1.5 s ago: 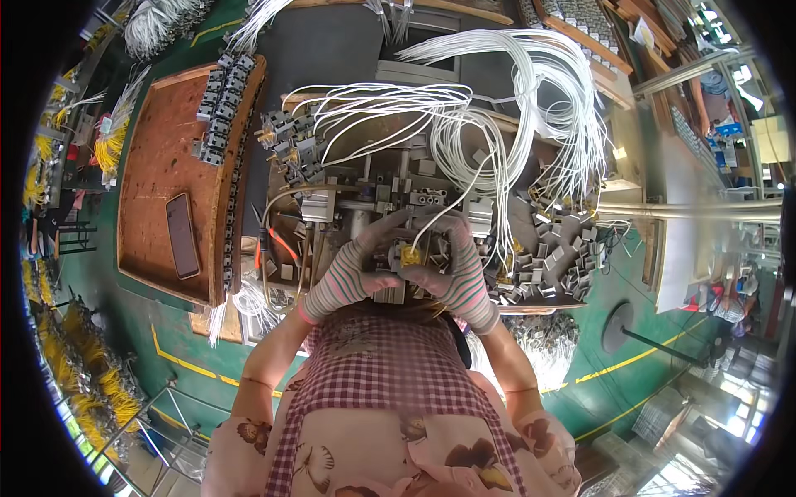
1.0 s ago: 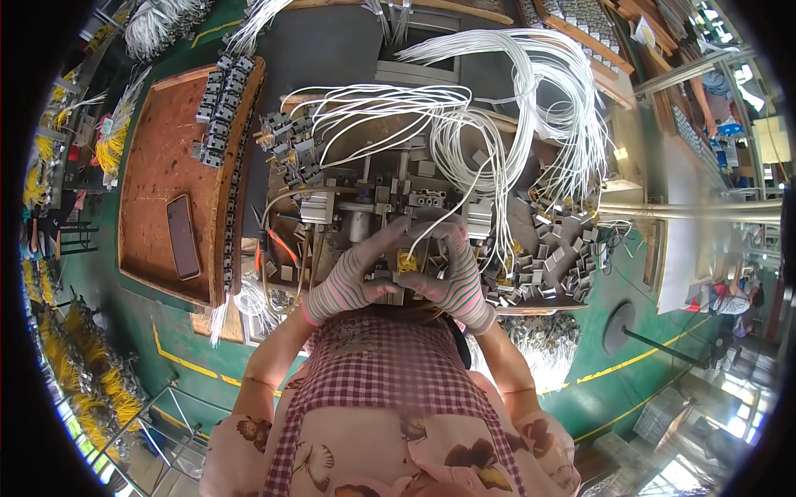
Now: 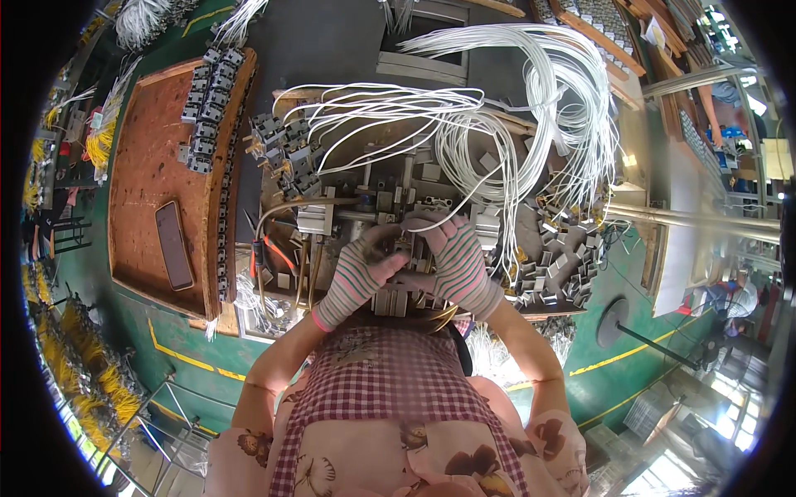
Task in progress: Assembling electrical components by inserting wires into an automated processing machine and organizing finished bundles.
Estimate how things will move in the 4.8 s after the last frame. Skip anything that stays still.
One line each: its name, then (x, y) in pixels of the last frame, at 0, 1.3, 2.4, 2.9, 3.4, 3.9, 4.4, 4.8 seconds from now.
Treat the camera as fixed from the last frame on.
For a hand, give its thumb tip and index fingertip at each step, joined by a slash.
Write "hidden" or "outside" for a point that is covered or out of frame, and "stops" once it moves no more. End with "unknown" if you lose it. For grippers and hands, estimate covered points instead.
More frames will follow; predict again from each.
white wire with yellow terminal: hidden hidden hidden hidden (504, 234) (453, 231) (449, 235) (438, 207)
gray switch housing: (183, 153) (183, 153) (183, 153) (187, 156) (173, 162) (355, 272) (399, 291) (400, 260)
left hand: (404, 258)/(398, 232) (385, 248)/(397, 228) (173, 182)/(167, 169) (176, 164)/(182, 142) (186, 162)/(174, 134) (360, 297)/(358, 228) (397, 313)/(411, 255) (404, 274)/(400, 241)
right hand: (405, 275)/(411, 224) (515, 272)/(524, 265) (511, 320)/(514, 309) (509, 310)/(514, 300) (486, 306)/(502, 279) (407, 292)/(426, 260) (413, 298)/(425, 263) (399, 288)/(412, 235)

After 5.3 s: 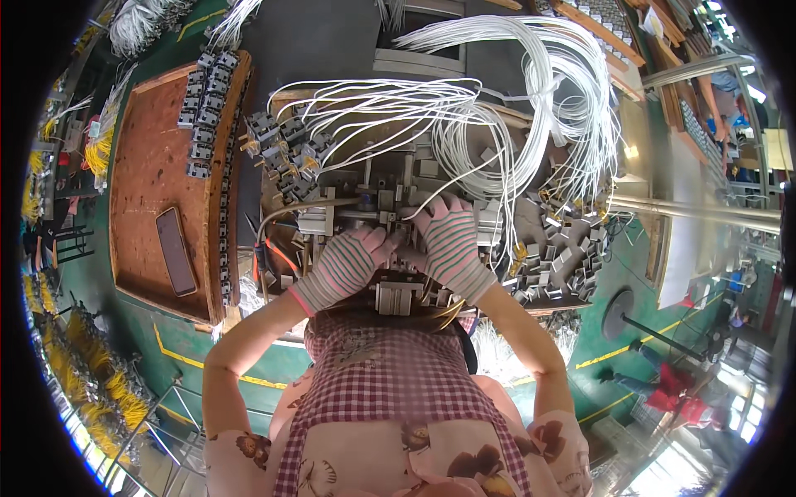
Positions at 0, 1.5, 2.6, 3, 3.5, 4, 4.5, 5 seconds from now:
white wire with yellow terminal: hidden hidden (519, 237) (523, 234) (503, 235) (435, 219) (435, 211) (433, 183)
gray switch housing: hidden (181, 127) (398, 277) (385, 281) (381, 279) (385, 280) (397, 273) (399, 235)
left hand: (380, 255)/(395, 233) (179, 121)/(187, 117) (401, 301)/(398, 243) (392, 308)/(389, 256) (388, 309)/(386, 257) (396, 314)/(395, 242) (396, 285)/(393, 245) (382, 258)/(394, 234)
right hand: (403, 250)/(408, 211) (497, 288)/(511, 268) (517, 303)/(517, 290) (508, 307)/(519, 292) (478, 301)/(491, 267) (389, 296)/(407, 261) (394, 304)/(402, 251) (402, 251)/(406, 209)

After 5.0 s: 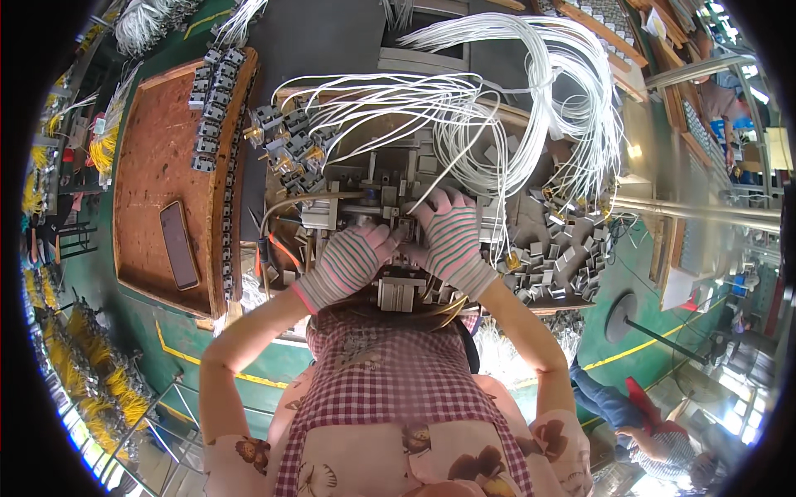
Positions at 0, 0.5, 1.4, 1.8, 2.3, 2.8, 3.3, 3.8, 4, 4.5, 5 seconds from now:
white wire with yellow terminal: hidden hidden hidden (505, 224) (461, 225) (454, 225) (447, 207) (414, 212) (415, 217) (447, 209) (419, 89)
gray switch housing: hidden hidden (203, 100) (181, 112) (385, 258) (402, 272) (401, 245) (401, 233) (402, 232) (395, 233) hidden
left hand: (385, 255)/(398, 231) (378, 253)/(392, 232) (197, 109)/(187, 103) (183, 106)/(178, 109) (387, 296)/(385, 225) (404, 297)/(413, 235) (404, 254)/(388, 213) (383, 248)/(397, 229) (382, 248)/(400, 230) (385, 247)/(396, 224) (394, 82)/(389, 71)
right hand: (406, 248)/(410, 206) (428, 247)/(436, 214) (495, 323)/(496, 310) (518, 306)/(524, 277) (418, 277)/(434, 244) (411, 287)/(427, 251) (400, 272)/(405, 225) (402, 239)/(416, 199) (417, 239)/(426, 202) (470, 266)/(479, 241) (477, 302)/(482, 289)

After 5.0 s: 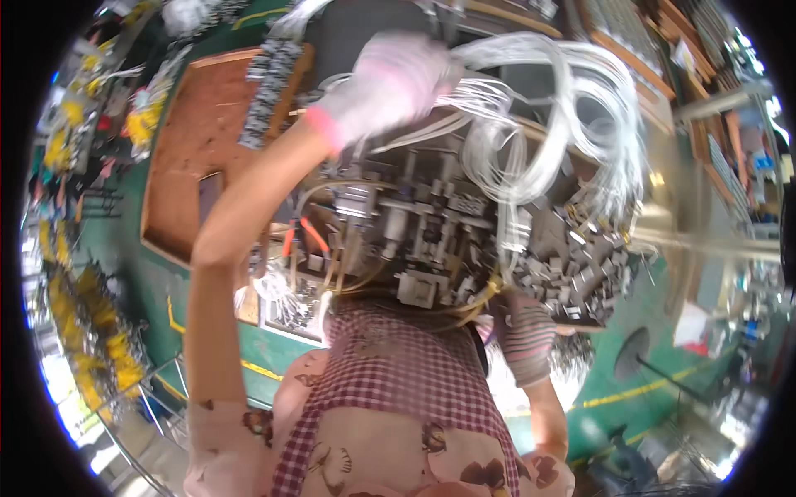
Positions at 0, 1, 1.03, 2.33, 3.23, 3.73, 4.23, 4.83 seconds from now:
white wire with yellow terminal: hidden (535, 237) (533, 241) (470, 211) (477, 176) (471, 194) hidden hidden
gray switch housing: hidden (266, 152) (293, 163) (429, 278) (434, 221) (427, 233) hidden hidden
left hand: (439, 91)/(435, 81) (246, 145)/(257, 117) (269, 173)/(283, 136) (424, 285)/(427, 243) (409, 250)/(429, 232) (412, 251)/(430, 225) (387, 96)/(386, 85) (263, 61)/(257, 67)
right hand: (495, 307)/(501, 295) (517, 301)/(510, 277) (508, 301)/(503, 274) (422, 290)/(438, 246) (437, 205)/(441, 206) (514, 271)/(533, 253) (509, 277)/(519, 262) (531, 329)/(526, 306)

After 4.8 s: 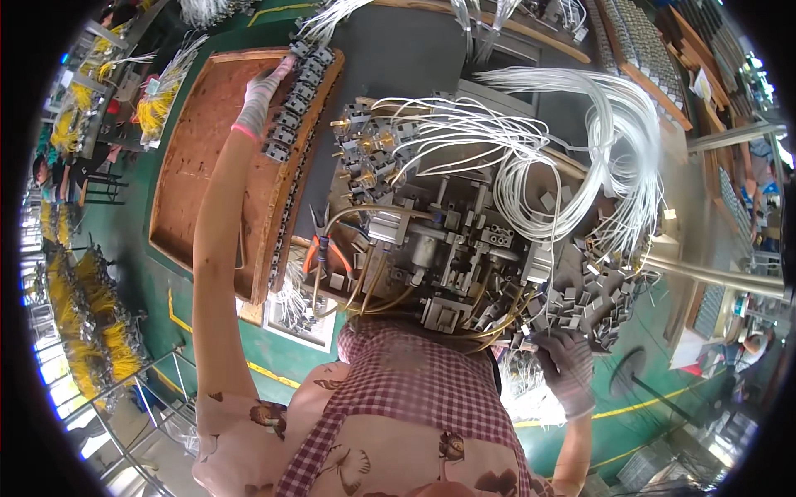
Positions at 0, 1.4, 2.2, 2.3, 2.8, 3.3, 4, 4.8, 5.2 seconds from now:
white wire with yellow terminal: hidden (501, 260) (501, 233) (501, 226) (494, 224) (496, 219) hidden hidden hidden
gray switch housing: (296, 52) (450, 304) (457, 270) (457, 267) (450, 261) (455, 245) hidden hidden hidden
white wire with yellow terminal: hidden hidden hidden hidden hidden (568, 286) (522, 248) (523, 282) (503, 265)
gray switch housing: hidden hidden hidden hidden hidden hidden (286, 60) (440, 294) (448, 305)
left hand: (282, 64)/(274, 69) (453, 342)/(456, 258) (463, 282)/(456, 252) (462, 284)/(456, 246) (427, 274)/(449, 259) (456, 262)/(462, 239) (279, 56)/(274, 55) (432, 328)/(450, 267) (452, 328)/(468, 264)
right hand: (544, 356)/(542, 335) (455, 320)/(478, 287) (450, 304)/(465, 252) (455, 290)/(466, 242) (503, 288)/(523, 261) (542, 352)/(563, 321) (507, 316)/(513, 312) (477, 337)/(494, 301) (456, 318)/(476, 288)

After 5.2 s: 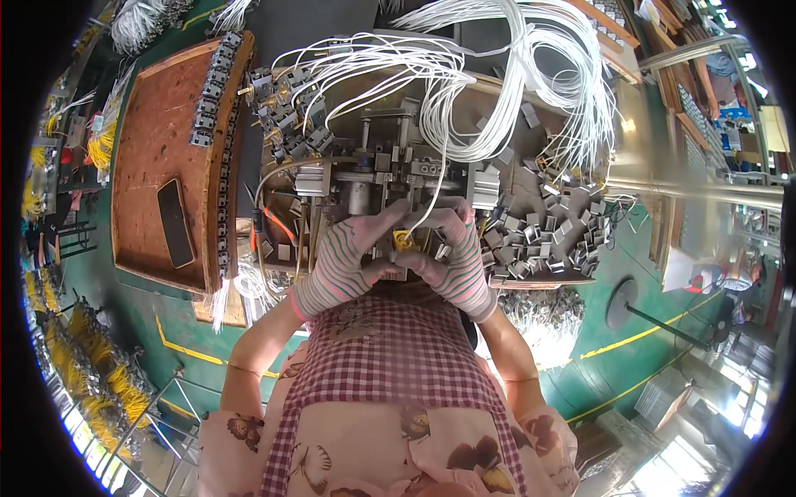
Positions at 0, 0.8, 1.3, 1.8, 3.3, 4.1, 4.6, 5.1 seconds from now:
white wire with yellow terminal: (438, 190) (422, 182) (410, 154) (409, 146) (417, 147) (416, 135) hidden hidden
gray switch housing: (389, 245) (389, 245) (394, 211) (396, 202) (394, 203) (392, 174) hidden hidden
left hand: (401, 271)/(399, 196) (401, 275)/(388, 209) (405, 212)/(400, 192) (379, 225)/(395, 199) (373, 224)/(391, 201) (385, 168)/(390, 144) (384, 101)/(392, 22) (396, 106)/(394, 78)
right hand: (400, 257)/(411, 219) (399, 261)/(403, 224) (397, 240)/(407, 187) (398, 220)/(400, 176) (397, 215)/(409, 158) (483, 182)/(515, 155) (477, 95)/(488, 80) (481, 89)/(486, 80)

